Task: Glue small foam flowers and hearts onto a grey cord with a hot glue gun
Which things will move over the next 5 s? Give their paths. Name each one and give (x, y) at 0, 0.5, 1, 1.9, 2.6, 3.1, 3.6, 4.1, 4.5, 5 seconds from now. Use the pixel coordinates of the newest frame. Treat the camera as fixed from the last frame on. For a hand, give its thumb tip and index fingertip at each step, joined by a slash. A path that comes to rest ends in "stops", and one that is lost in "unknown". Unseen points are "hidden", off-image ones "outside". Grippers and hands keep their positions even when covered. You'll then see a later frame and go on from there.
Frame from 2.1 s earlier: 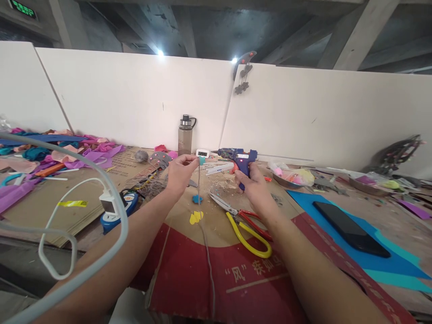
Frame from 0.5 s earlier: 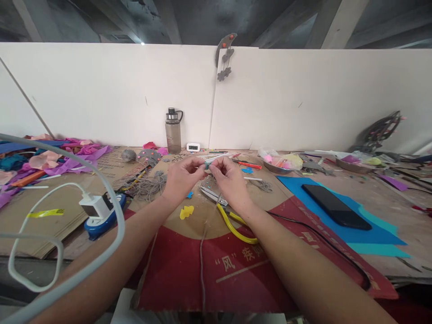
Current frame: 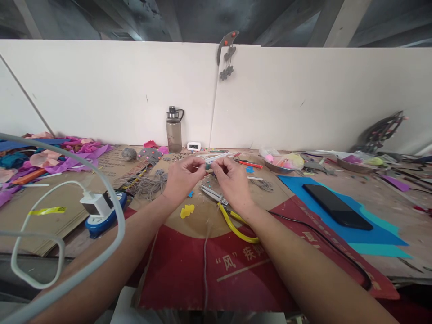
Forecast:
blue hot glue gun: hidden hidden hidden hidden hidden (235, 177) (232, 167) (228, 157) (225, 147) (215, 153)
grey cord with teal foam flower: (208, 167) (208, 168) (210, 168) (207, 167) (207, 167) (200, 160) (194, 156) (191, 157) (189, 155) (187, 154)
left hand: (205, 166)/(206, 167) (204, 166)/(206, 168) (208, 168)/(209, 167) (206, 164)/(204, 166) (207, 163)/(207, 166) (198, 155)/(196, 158) (193, 152)/(190, 156) (190, 152)/(189, 157) (186, 151)/(186, 153) (186, 149)/(186, 152)
right hand: (214, 164)/(213, 171) (212, 165)/(213, 174) (215, 165)/(214, 167) (211, 166)/(211, 171) (211, 164)/(219, 162) (205, 169)/(206, 175) (216, 172)/(214, 180) unknown

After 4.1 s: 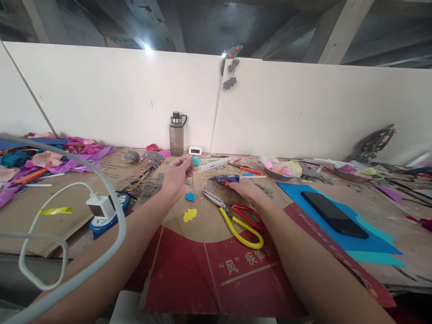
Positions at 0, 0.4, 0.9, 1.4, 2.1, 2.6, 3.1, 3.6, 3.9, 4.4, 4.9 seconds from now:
blue hot glue gun: (233, 163) (230, 154) (220, 159) (218, 161) (217, 162) (217, 162) (217, 162) (230, 161) (228, 183) hidden hidden
grey cord with teal foam flower: (196, 162) (193, 160) (192, 159) (193, 159) (192, 158) (191, 159) (192, 158) (192, 157) (199, 158) (208, 166) (211, 168)
left hand: (195, 157)/(194, 161) (191, 155)/(190, 158) (191, 154)/(190, 157) (192, 155)/(191, 158) (192, 154)/(191, 158) (192, 154)/(190, 157) (192, 154)/(190, 157) (189, 155)/(189, 156) (197, 158)/(196, 159) (205, 165)/(206, 164) (210, 165)/(208, 168)

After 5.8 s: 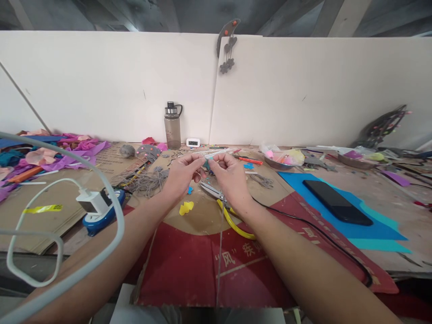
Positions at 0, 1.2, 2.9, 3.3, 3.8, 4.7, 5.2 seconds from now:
grey cord with teal foam flower: (207, 164) (204, 165) (183, 156) stops
left hand: (207, 159)/(206, 162) (205, 159)/(203, 162) (182, 149)/(182, 153) stops
right hand: (209, 160)/(211, 163) (210, 163)/(211, 164) (214, 165)/(213, 155) stops

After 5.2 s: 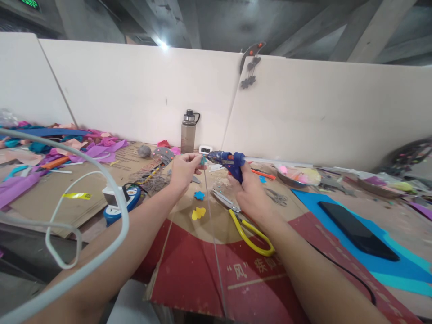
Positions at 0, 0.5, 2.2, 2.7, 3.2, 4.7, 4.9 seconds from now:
blue hot glue gun: (231, 162) (230, 162) (238, 182) hidden hidden hidden hidden
grey cord with teal foam flower: (203, 161) (203, 161) (212, 165) (219, 169) (222, 173) (225, 177) (226, 176)
left hand: (203, 155)/(202, 157) (203, 155)/(202, 157) (213, 159)/(210, 163) (218, 168)/(217, 168) (224, 167)/(221, 168) (226, 175)/(224, 175) (227, 174)/(225, 172)
right hand: (231, 176)/(229, 165) (231, 176)/(228, 163) (238, 180)/(244, 184) (222, 174)/(227, 172) (229, 173)/(228, 174) (229, 174)/(228, 176) (230, 173)/(231, 176)

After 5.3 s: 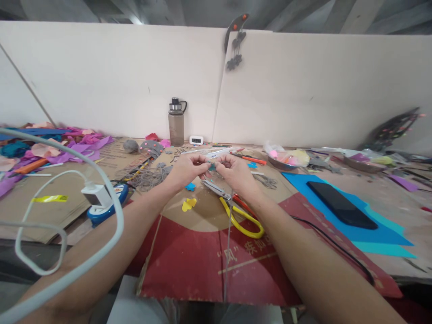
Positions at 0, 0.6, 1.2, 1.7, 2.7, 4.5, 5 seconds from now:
blue hot glue gun: hidden hidden hidden hidden hidden (228, 171) (233, 155)
grey cord with teal foam flower: (212, 167) (212, 170) (210, 171) (209, 169) (210, 166) (197, 150) (194, 149)
left hand: (214, 165)/(212, 166) (212, 168)/(213, 168) (211, 171)/(210, 170) (209, 167)/(208, 167) (212, 163)/(208, 162) (195, 145)/(192, 146) (192, 145)/(189, 145)
right hand: (215, 163)/(216, 166) (215, 166)/(213, 166) (215, 169)/(213, 169) (216, 164)/(215, 166) (213, 164)/(213, 173) (229, 177)/(234, 179) (234, 165)/(234, 165)

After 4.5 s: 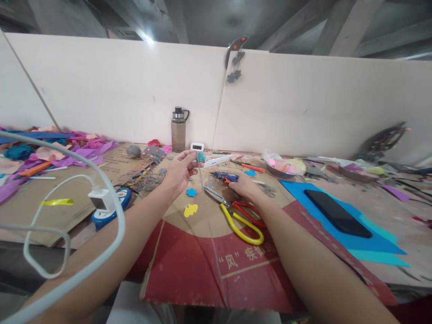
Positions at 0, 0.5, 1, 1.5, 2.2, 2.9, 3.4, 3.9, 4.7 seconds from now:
blue hot glue gun: (229, 178) (234, 163) (232, 149) (225, 153) (222, 155) (223, 155) (225, 154) (233, 153) (231, 178)
right hand: (230, 184)/(235, 186) (235, 172)/(235, 173) (228, 164)/(229, 155) (224, 168)/(221, 157) (223, 170)/(219, 159) (224, 170)/(219, 158) (225, 168)/(220, 157) (229, 166)/(229, 159) (236, 179)/(239, 179)

